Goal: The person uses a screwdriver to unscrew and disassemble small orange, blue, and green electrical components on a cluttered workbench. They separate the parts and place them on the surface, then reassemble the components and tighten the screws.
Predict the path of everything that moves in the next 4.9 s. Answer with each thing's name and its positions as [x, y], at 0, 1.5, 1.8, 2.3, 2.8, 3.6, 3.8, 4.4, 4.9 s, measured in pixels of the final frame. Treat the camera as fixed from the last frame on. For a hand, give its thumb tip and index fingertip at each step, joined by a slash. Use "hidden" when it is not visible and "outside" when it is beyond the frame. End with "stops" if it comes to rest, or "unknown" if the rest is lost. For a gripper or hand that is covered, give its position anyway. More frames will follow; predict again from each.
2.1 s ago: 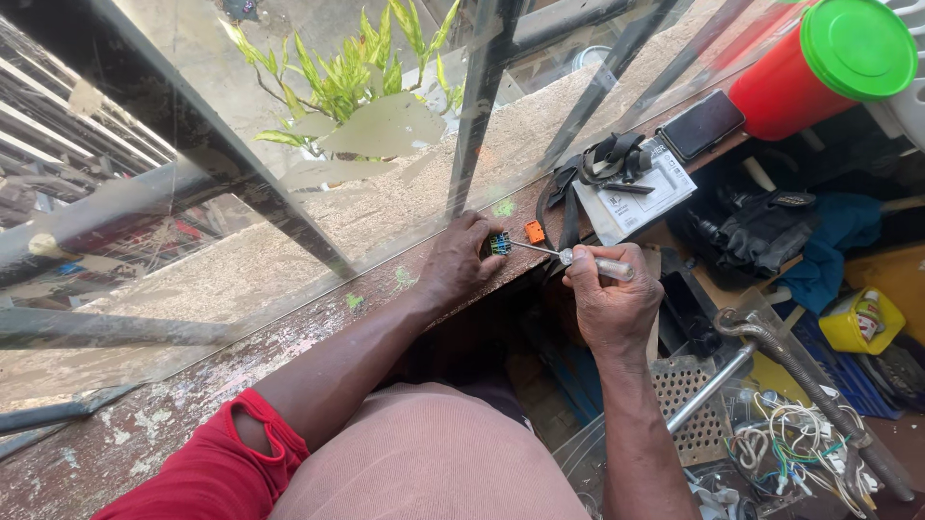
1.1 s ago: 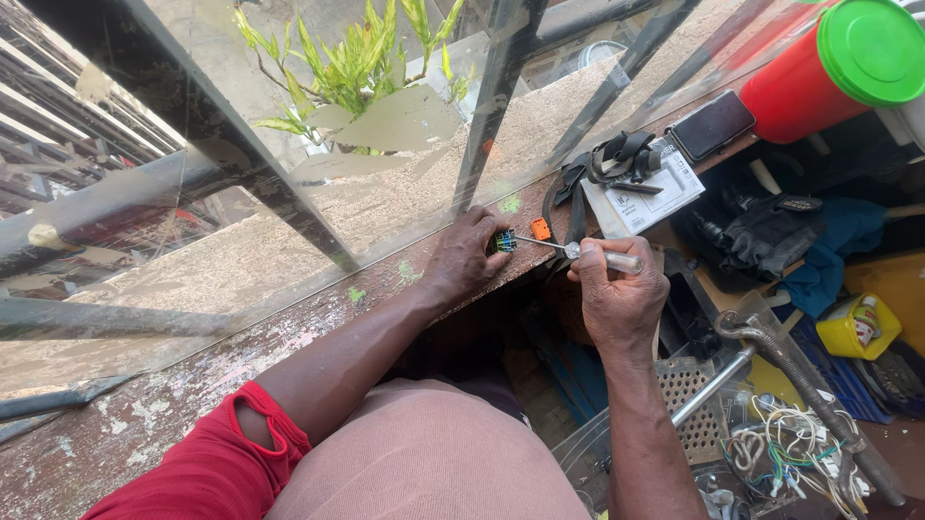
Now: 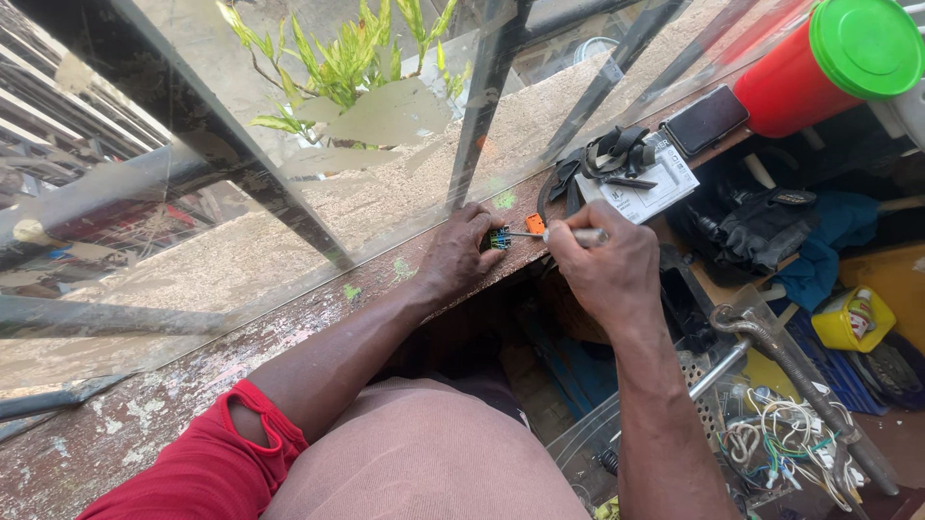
clear-handled screwdriver: [558, 235] [558, 227] [576, 225] [577, 227] [566, 237] [582, 268] [578, 266] [577, 265] [572, 257]
right hand: [561, 228]/[568, 238] [544, 220]/[553, 227] [579, 211]/[580, 220] [586, 216]/[586, 227] [549, 231]/[555, 231] [588, 266]/[589, 266] [584, 262]/[585, 264] [585, 263]/[585, 263] [573, 260]/[574, 255]

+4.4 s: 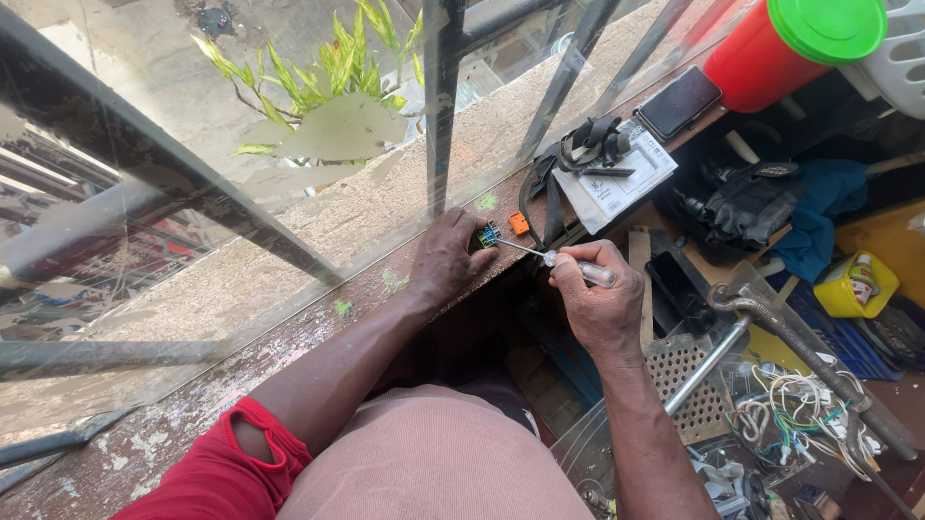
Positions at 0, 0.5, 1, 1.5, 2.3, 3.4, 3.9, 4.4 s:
clear-handled screwdriver: [555, 260] [549, 253] [547, 256] [560, 260] [558, 265] [541, 248] stops
right hand: [562, 257]/[563, 257] [549, 256]/[551, 251] [543, 259]/[546, 251] [568, 260]/[569, 258] [567, 260]/[569, 260] [545, 242]/[549, 241] [547, 245]/[550, 243] [539, 242]/[541, 246]

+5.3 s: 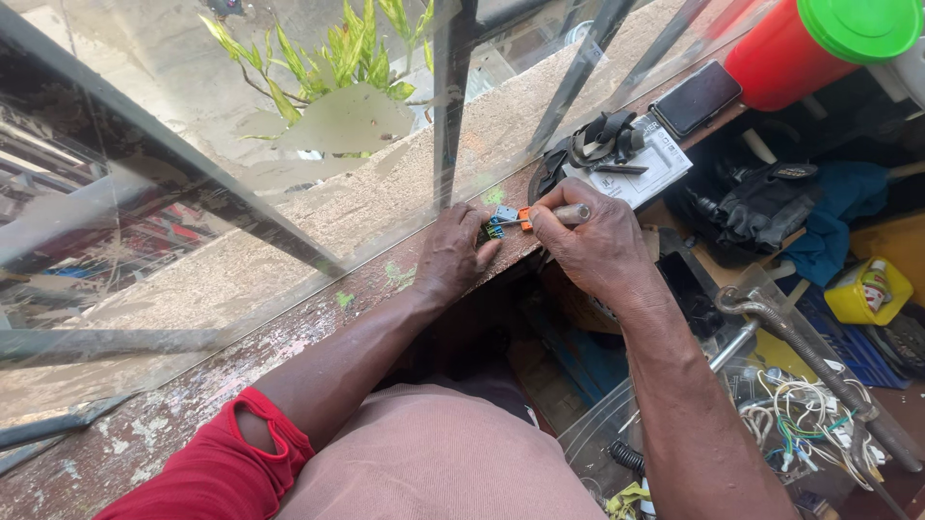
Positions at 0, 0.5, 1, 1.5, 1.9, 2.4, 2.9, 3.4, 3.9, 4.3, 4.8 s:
clear-handled screwdriver: [549, 217] [549, 246] [542, 250] [539, 239] [538, 194] [497, 248] [523, 255] [542, 243] [549, 206] [566, 216] [595, 232]
right hand: [535, 212]/[541, 218] [548, 240]/[552, 244] [542, 237]/[546, 248] [537, 226]/[541, 235] [522, 195]/[531, 209] [483, 237]/[496, 239] [513, 245]/[523, 243] [532, 233]/[535, 240] [537, 208]/[539, 212] [566, 219]/[559, 216] [632, 231]/[608, 233]

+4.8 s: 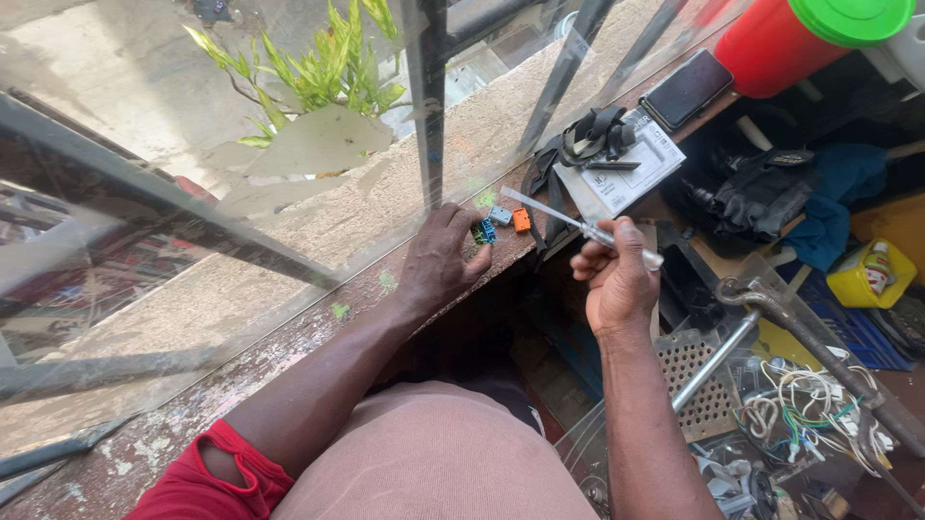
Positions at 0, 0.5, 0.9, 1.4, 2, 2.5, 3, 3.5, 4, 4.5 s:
clear-handled screwdriver: [588, 231] [553, 257] [541, 247] [539, 247] [527, 246] [519, 251] [534, 246] [536, 254] [540, 258] [537, 263]
green terminal block: [480, 234] [482, 252] [490, 256] [481, 252] [480, 251] [482, 254] [496, 252] [499, 261] [505, 263] [499, 268]
blue terminal block: [487, 230] [492, 249] [508, 253] [510, 248] [503, 252] [499, 244] stops
left hand: [486, 246]/[478, 221] [489, 267]/[483, 236] [494, 276]/[490, 240] [478, 270]/[484, 235] [478, 268]/[482, 234] [482, 271]/[487, 239] [483, 247]/[491, 245] [487, 247]/[489, 256] [484, 250]/[489, 259] [487, 256]/[489, 260]
right hand: [625, 229]/[601, 231] [529, 273]/[528, 260] [512, 260]/[508, 246] [520, 258]/[516, 253] [493, 259]/[514, 245] [501, 261]/[496, 251] [507, 260]/[505, 252] [501, 273]/[503, 253] [509, 274]/[510, 259] [504, 283]/[505, 264]

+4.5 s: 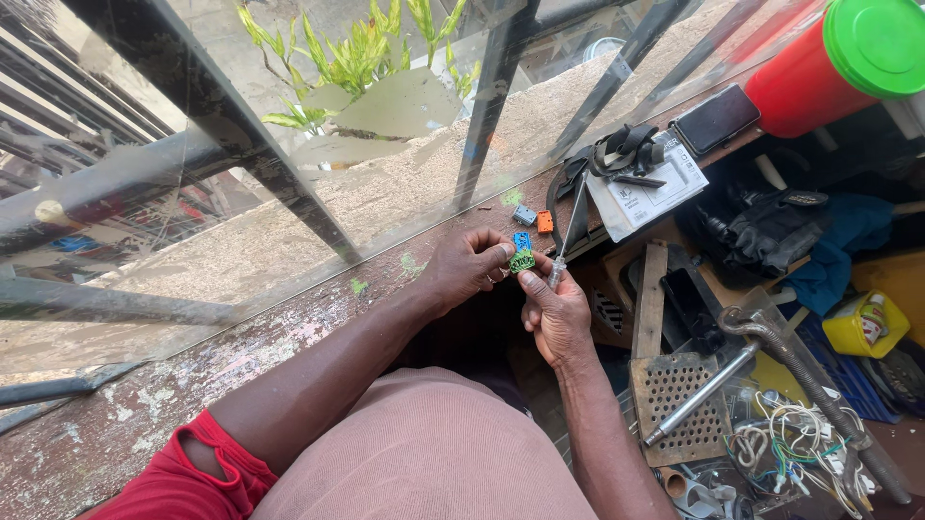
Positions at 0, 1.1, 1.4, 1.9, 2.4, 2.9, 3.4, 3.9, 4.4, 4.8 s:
clear-handled screwdriver: [559, 260] [587, 271] [583, 268] [593, 272] [582, 267] [566, 263] [578, 248] stops
green terminal block: [522, 261] [556, 269] [545, 267] [553, 270] [563, 277] [520, 262] [502, 246] stops
blue terminal block: [522, 241] [522, 241] [522, 241] [522, 241] [522, 241] [522, 241] [537, 239] [541, 243] stops
left hand: [512, 248]/[512, 253] [542, 281]/[552, 261] [535, 279]/[538, 265] [525, 258]/[517, 223] [557, 294]/[551, 272] [525, 281]/[517, 253] [506, 266]/[497, 238] [505, 258]/[508, 232] [499, 256]/[508, 228] [500, 258]/[509, 225]
right hand: [526, 276]/[527, 259] [562, 279]/[557, 261] [554, 278]/[554, 267] [561, 277]/[564, 265] [570, 280]/[557, 280] [538, 258]/[548, 245] [558, 244]/[551, 248] [566, 249]/[552, 253] [562, 256]/[554, 259] [559, 256]/[550, 253]

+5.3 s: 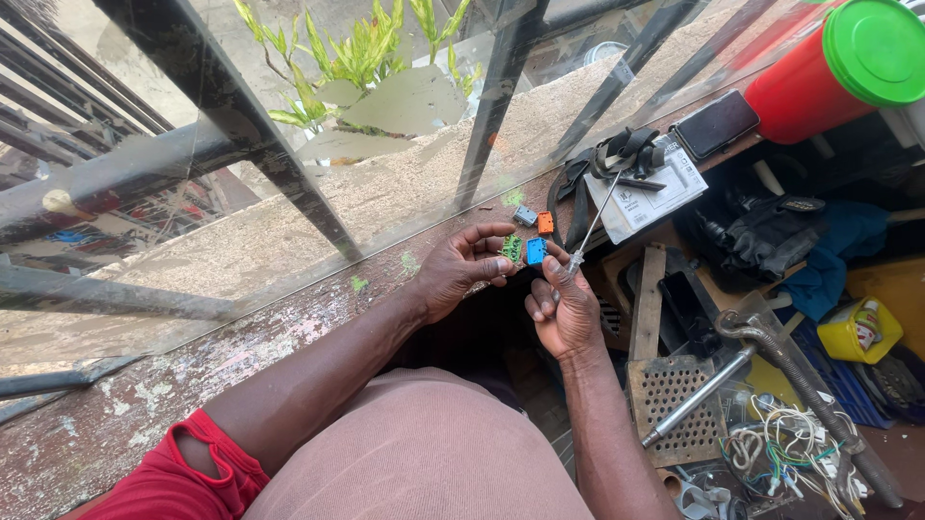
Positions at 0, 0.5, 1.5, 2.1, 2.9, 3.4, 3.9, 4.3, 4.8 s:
clear-handled screwdriver: [578, 256] [573, 252] [569, 250] [567, 253] [565, 251] [561, 254] [547, 247] [554, 254] [553, 256]
green terminal block: [513, 250] [514, 250] [518, 253] [516, 251] [512, 255] [508, 259] [482, 240] [488, 238] [492, 230]
blue terminal block: [535, 251] [530, 251] [529, 253] [526, 254] [522, 258] [522, 261] [520, 246] stops
left hand: [506, 265]/[511, 231] [511, 269]/[516, 234] [515, 274]/[522, 237] [512, 265]/[520, 237] [508, 271]/[520, 235] [507, 278]/[509, 247] [480, 260]/[482, 228] [480, 255]/[490, 223] [478, 248]/[491, 203]
right hand: [553, 262]/[548, 247] [545, 262]/[540, 245] [533, 266]/[535, 245] [541, 263]/[531, 249] [525, 273]/[527, 247] [524, 274]/[526, 254] [512, 259]/[527, 242] [524, 258]/[533, 246] [525, 261]/[530, 256]

